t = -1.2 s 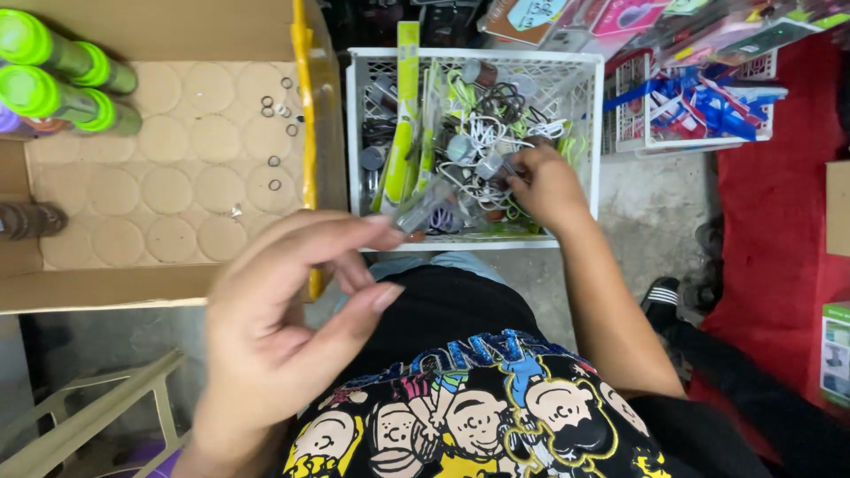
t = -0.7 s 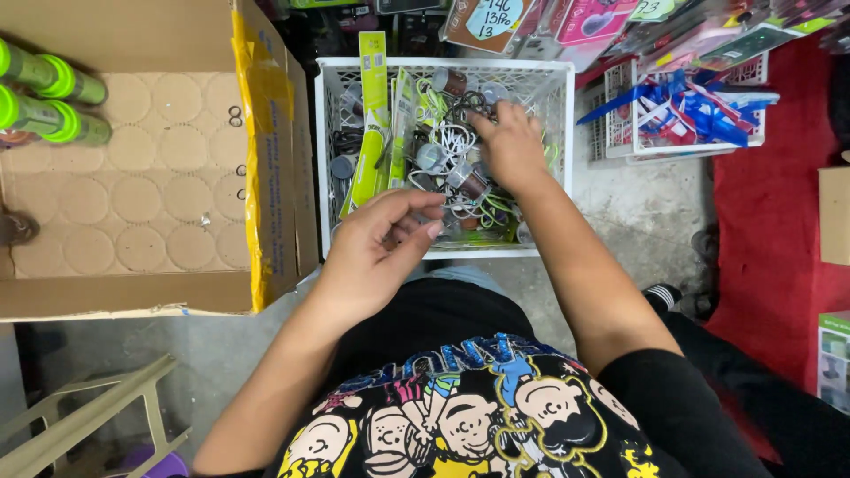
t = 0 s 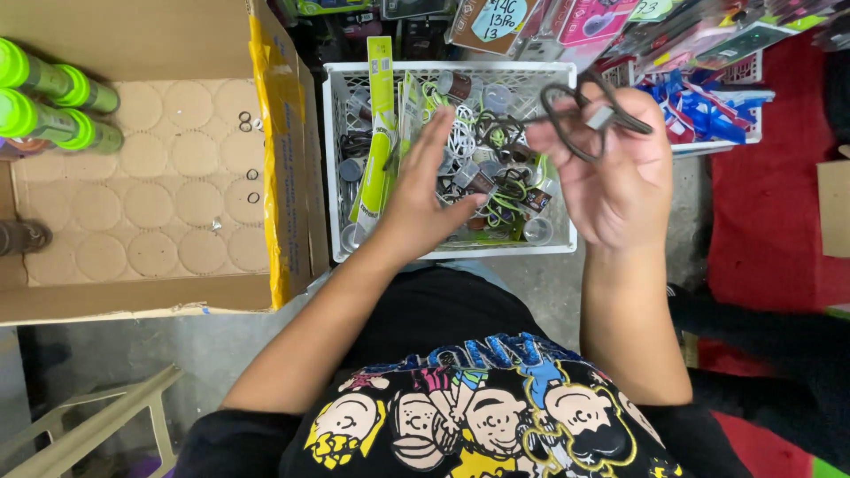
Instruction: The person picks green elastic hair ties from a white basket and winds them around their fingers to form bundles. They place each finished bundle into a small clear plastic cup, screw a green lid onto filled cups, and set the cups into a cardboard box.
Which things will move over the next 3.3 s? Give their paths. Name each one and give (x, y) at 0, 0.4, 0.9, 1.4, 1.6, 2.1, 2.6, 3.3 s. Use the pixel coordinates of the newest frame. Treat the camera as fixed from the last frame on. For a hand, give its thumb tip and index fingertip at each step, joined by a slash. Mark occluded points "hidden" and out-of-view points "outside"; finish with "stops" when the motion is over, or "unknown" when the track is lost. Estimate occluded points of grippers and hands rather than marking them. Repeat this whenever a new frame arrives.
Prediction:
dark brown cable: (574, 117) (620, 134) (492, 146) (447, 195) (441, 197) (515, 169) (528, 151) (451, 213)
left hand: (480, 199)/(449, 108) (476, 196)/(488, 180) (413, 167)/(437, 179) (415, 176)/(443, 190) (393, 166)/(421, 164) (432, 201)/(420, 147) (455, 208)/(457, 197) (438, 188)/(447, 185)
right hand: (603, 136)/(602, 113) (666, 160)/(658, 144) (533, 157)/(536, 131) (441, 197)/(423, 165) (451, 189)/(447, 172) (544, 119)/(544, 114) (700, 53)/(694, 61) (456, 199)/(448, 174)

